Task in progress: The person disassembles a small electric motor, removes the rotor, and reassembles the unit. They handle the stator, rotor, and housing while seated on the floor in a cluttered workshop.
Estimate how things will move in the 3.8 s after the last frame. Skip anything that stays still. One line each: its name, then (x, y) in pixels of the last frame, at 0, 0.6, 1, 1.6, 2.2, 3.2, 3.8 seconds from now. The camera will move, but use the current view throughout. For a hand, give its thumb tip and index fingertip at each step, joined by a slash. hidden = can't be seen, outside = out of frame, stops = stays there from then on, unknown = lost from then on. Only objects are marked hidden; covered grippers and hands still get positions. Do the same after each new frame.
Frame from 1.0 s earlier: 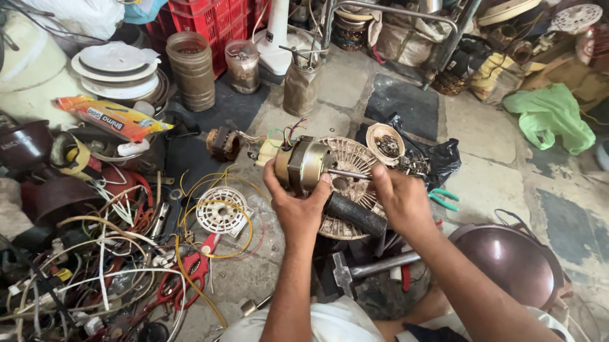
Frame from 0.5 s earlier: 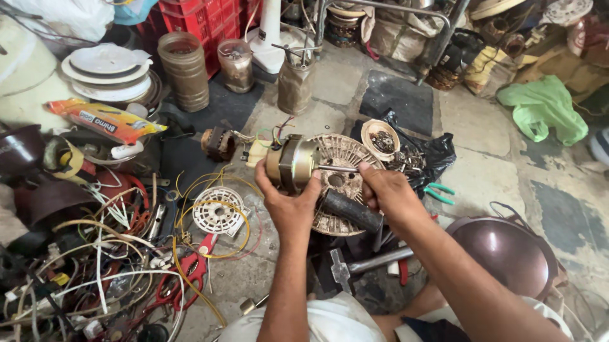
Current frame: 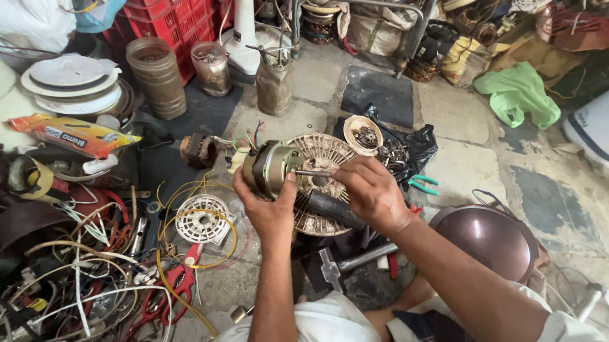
small electric motor with shaft: (272, 169) (273, 168) (269, 168) (274, 169) (277, 170) (271, 167) (302, 183)
black cylindrical pipe: (335, 209) (335, 209) (335, 209) (335, 209) (335, 209) (335, 209) (350, 283)
left hand: (291, 175)/(245, 164) (295, 177)/(245, 163) (290, 174)/(242, 164) (294, 175)/(245, 164) (301, 179)/(253, 162) (292, 175)/(244, 162) (326, 194)/(283, 172)
right hand: (348, 182)/(336, 173) (339, 166)/(340, 190) (334, 175)/(339, 162) (333, 173)/(334, 170) (344, 167)/(345, 196) (354, 161)/(350, 194) (355, 297)/(355, 266)

